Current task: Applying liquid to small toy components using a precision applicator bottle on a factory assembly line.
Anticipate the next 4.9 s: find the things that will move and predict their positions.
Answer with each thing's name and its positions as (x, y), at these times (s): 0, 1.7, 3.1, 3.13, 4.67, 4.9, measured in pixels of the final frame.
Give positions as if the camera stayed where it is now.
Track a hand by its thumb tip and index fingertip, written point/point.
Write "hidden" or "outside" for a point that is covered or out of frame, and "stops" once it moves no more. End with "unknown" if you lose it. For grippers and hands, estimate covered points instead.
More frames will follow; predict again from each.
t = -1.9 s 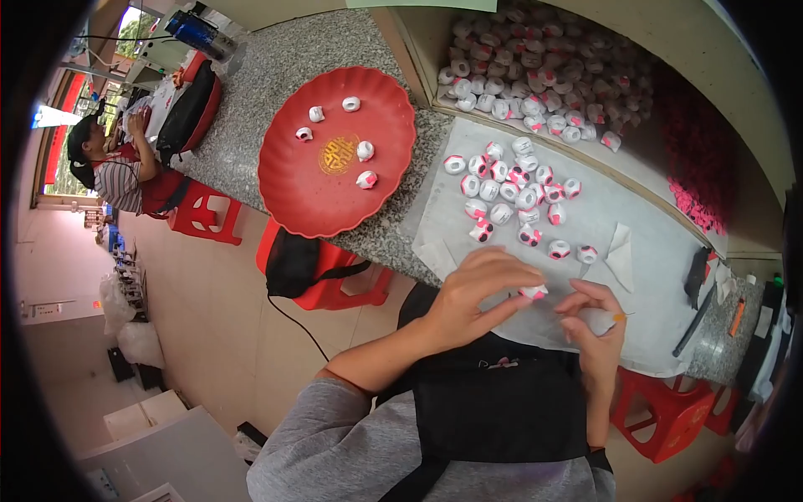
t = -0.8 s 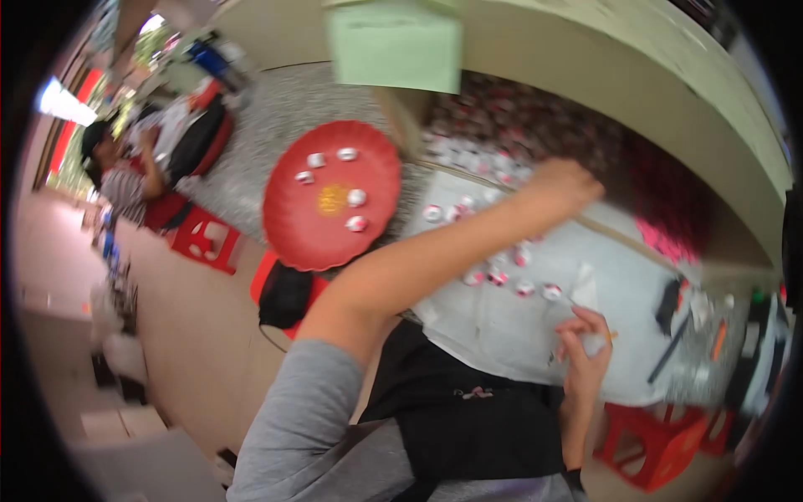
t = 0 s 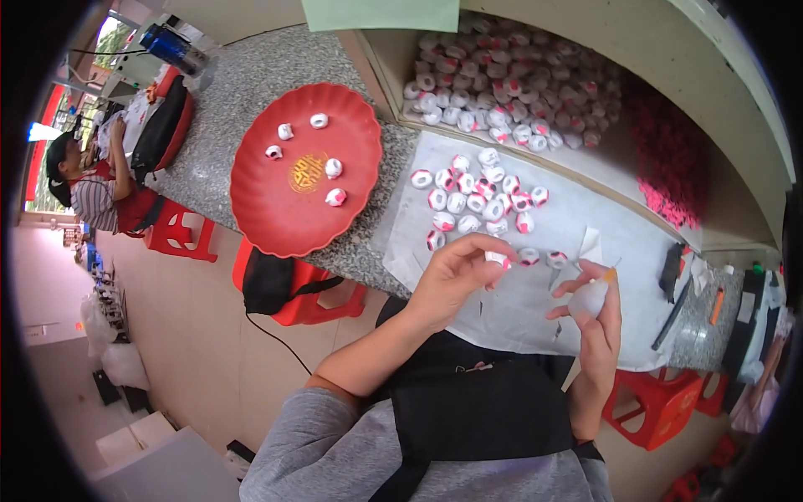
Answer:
translucent applicator bottle with orange tip: (590, 296) (584, 355) (580, 358) (580, 358) (656, 156) (672, 176)
white and pink toy head: (498, 259) hidden (525, 293) (524, 293) (489, 259) (499, 260)
right hand: (580, 312)/(584, 263) (543, 372)/(604, 346) (550, 377)/(599, 355) (549, 377)/(599, 356) (647, 154)/(650, 138) (659, 173)/(664, 166)

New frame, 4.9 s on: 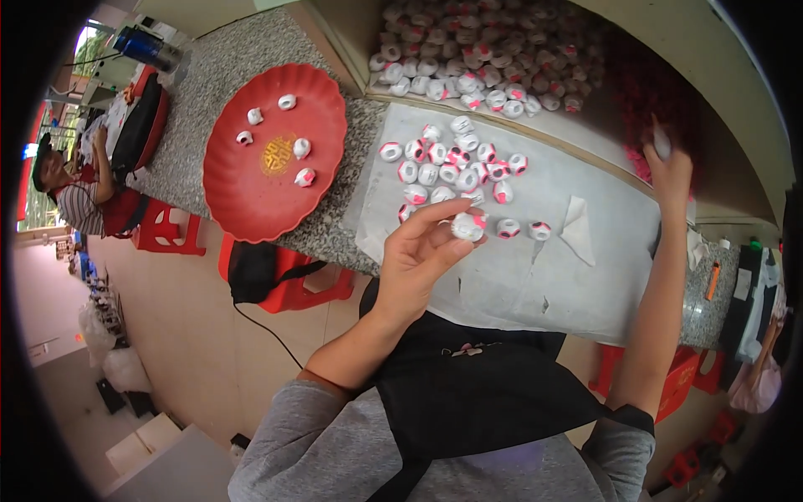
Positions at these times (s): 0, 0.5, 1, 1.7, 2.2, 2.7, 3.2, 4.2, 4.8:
translucent applicator bottle with orange tip: (661, 142) (556, 275) (558, 272) (544, 276) (565, 274) (560, 275) (544, 275) (524, 285) (590, 285)
white and pink toy head: (469, 226) (485, 248) (495, 256) (502, 266) (525, 265) (519, 266) (501, 261) (482, 282) (529, 210)
tiny pink toy sunglasses: hidden (498, 274) (500, 264) (506, 273) (507, 271) (507, 269) (507, 267) (487, 288) hidden
left hand: (468, 247)/(465, 203) (479, 268)/(484, 233) (488, 274)/(496, 239) (487, 278)/(497, 247) (508, 278)/(516, 260) (504, 278)/(517, 261) (486, 275)/(499, 244) (475, 294)/(483, 270) (535, 192)/(541, 182)
right hand: (648, 138)/(653, 132) (509, 277)/(517, 270) (512, 267)/(523, 262) (498, 283)/(505, 253) (522, 281)/(534, 250) (518, 281)/(532, 251) (503, 277)/(504, 243) (490, 294)/(488, 269) (564, 277)/(574, 238)

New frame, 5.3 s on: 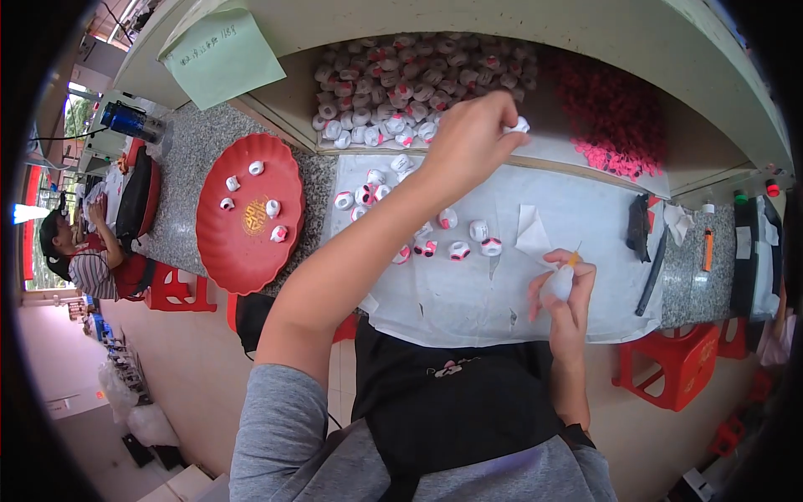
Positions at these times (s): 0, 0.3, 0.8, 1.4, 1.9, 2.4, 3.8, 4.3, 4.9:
translucent applicator bottle with orange tip: (561, 282) (566, 262) (532, 331) (511, 347) (514, 350) (512, 352) (598, 113) (575, 119) (515, 272)
white and pink toy head: (517, 125) (459, 242) (440, 273) (445, 279) (445, 280) (450, 282) (405, 263) (419, 263) (444, 284)
left hand: (514, 141)/(509, 132) (457, 261)/(468, 234) (437, 291)/(438, 254) (445, 298)/(445, 259) (443, 298)/(442, 260) (450, 303)/(449, 262) (411, 285)/(399, 246) (423, 285)/(414, 245) (448, 304)/(441, 262)
right hand: (550, 295)/(566, 254) (562, 279)/(568, 238) (506, 357)/(556, 312) (478, 369)/(529, 337) (486, 368)/(535, 340) (485, 371)/(535, 346) (585, 116)/(594, 99) (563, 123)/(560, 107) (476, 272)/(480, 263)

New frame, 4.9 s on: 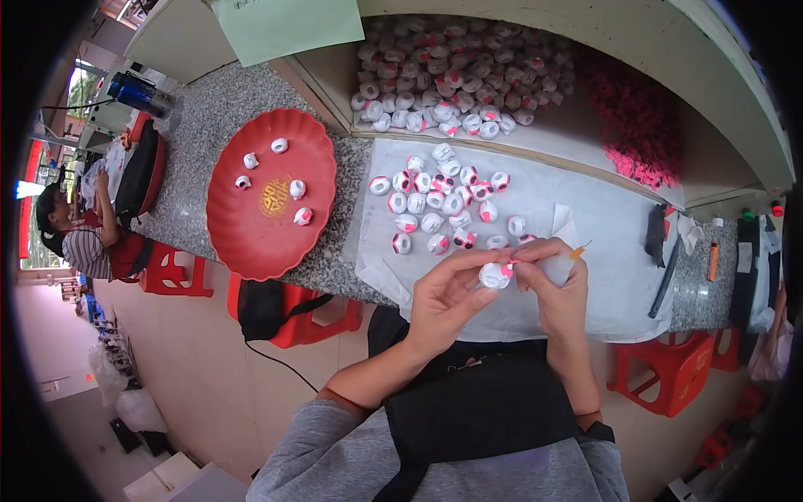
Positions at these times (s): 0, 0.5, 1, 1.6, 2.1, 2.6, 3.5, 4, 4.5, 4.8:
translucent applicator bottle with orange tip: (557, 267) (563, 291) (558, 288) (545, 291) (547, 289) (546, 291) (604, 275) (599, 279) (611, 273) (603, 303)
white and pink toy head: (496, 275) (500, 276) (497, 278) (503, 289) (509, 287) (505, 285) hidden hidden (485, 162) (485, 162)
white and pink toy head: (523, 117) (523, 117) (523, 117) (523, 117) (523, 117) (523, 117) (523, 117) (506, 164) (478, 231) (472, 256)
tiny pink toy sunglasses: (511, 264) (508, 295) (502, 286) (508, 295) (514, 293) (510, 291) hidden hidden hidden hidden
left hand: (494, 296)/(491, 253) (491, 292)/(500, 264) (496, 296)/(499, 262) (495, 303)/(505, 275) (499, 302)/(509, 275) (496, 300)/(504, 270) (521, 220)/(537, 203) (519, 135)/(527, 123) (471, 241)/(476, 211) (467, 274)/(469, 235)
right hand: (519, 265)/(524, 257) (519, 300)/(526, 290) (517, 294)/(528, 276) (502, 304)/(507, 275) (505, 304)/(511, 271) (506, 298)/(508, 266) (576, 267)/(580, 236) (593, 288)/(601, 252) (597, 287)/(610, 258) (596, 313)/(622, 280)

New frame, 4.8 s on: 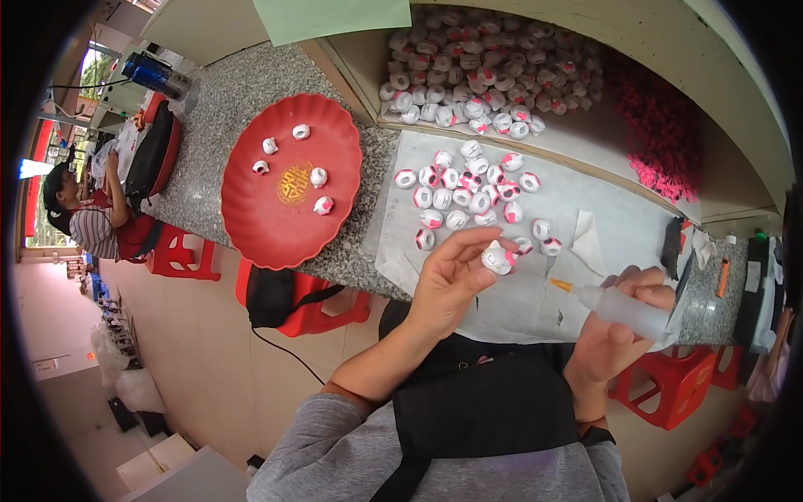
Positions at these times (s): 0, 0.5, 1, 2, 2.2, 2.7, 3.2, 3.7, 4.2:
translucent applicator bottle with orange tip: (625, 311) (587, 356) (583, 356) (586, 359) (583, 360) (578, 358) (586, 352) (657, 199) (644, 157)
white and pink toy head: (498, 257) (513, 274) (514, 277) (518, 282) (520, 283) (518, 286) (520, 279) (464, 239) (490, 244)
left hand: (492, 275)/(494, 236) (505, 297)/(509, 253) (508, 298)/(509, 257) (512, 302)/(514, 260) (513, 304)/(513, 263) (516, 310)/(518, 272) (517, 301)/(520, 266) (464, 261)/(451, 217) (487, 268)/(480, 225)
right hand: (618, 321)/(643, 289) (537, 378)/(602, 351) (535, 377)/(598, 352) (552, 391)/(605, 353) (549, 392)/(602, 354) (539, 384)/(596, 351) (548, 375)/(602, 341) (645, 203)/(652, 185) (633, 158)/(633, 150)

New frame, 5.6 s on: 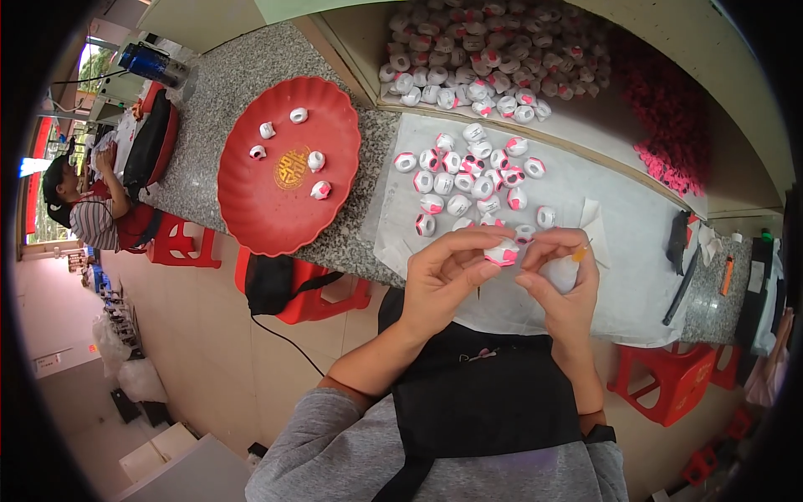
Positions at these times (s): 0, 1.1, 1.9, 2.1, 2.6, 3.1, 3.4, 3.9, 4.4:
translucent applicator bottle with orange tip: (561, 272) (561, 279) (608, 235) (630, 263) (640, 280) (587, 292) (588, 289) (629, 275) (610, 271)
white and pink toy head: (502, 252) (520, 270) (517, 252) (522, 252) (535, 266) (548, 282) (550, 276) (594, 213) (549, 230)
tiny pink toy sunglasses: (507, 261) (524, 277) (519, 262) (525, 262) (535, 280) (551, 291) (553, 285) (594, 223) (552, 241)
folded white tissue: (592, 226) (592, 226) (590, 226) (586, 254) (598, 275) (609, 248) (609, 248) (602, 259) (578, 233)
left hand: (497, 275)/(497, 238) (508, 288)/(515, 256) (503, 264)/(512, 235) (508, 268)/(514, 238) (518, 278)/(530, 247) (537, 296)/(551, 271) (546, 289)/(550, 265) (586, 214)/(602, 195) (551, 252)/(554, 216)
right hand: (521, 272)/(536, 247) (518, 288)/(523, 252) (604, 232)/(611, 225) (598, 255)/(606, 250) (613, 275)/(622, 258) (549, 299)/(558, 264) (548, 295)/(558, 263) (610, 263)/(615, 253) (580, 249)/(590, 236)

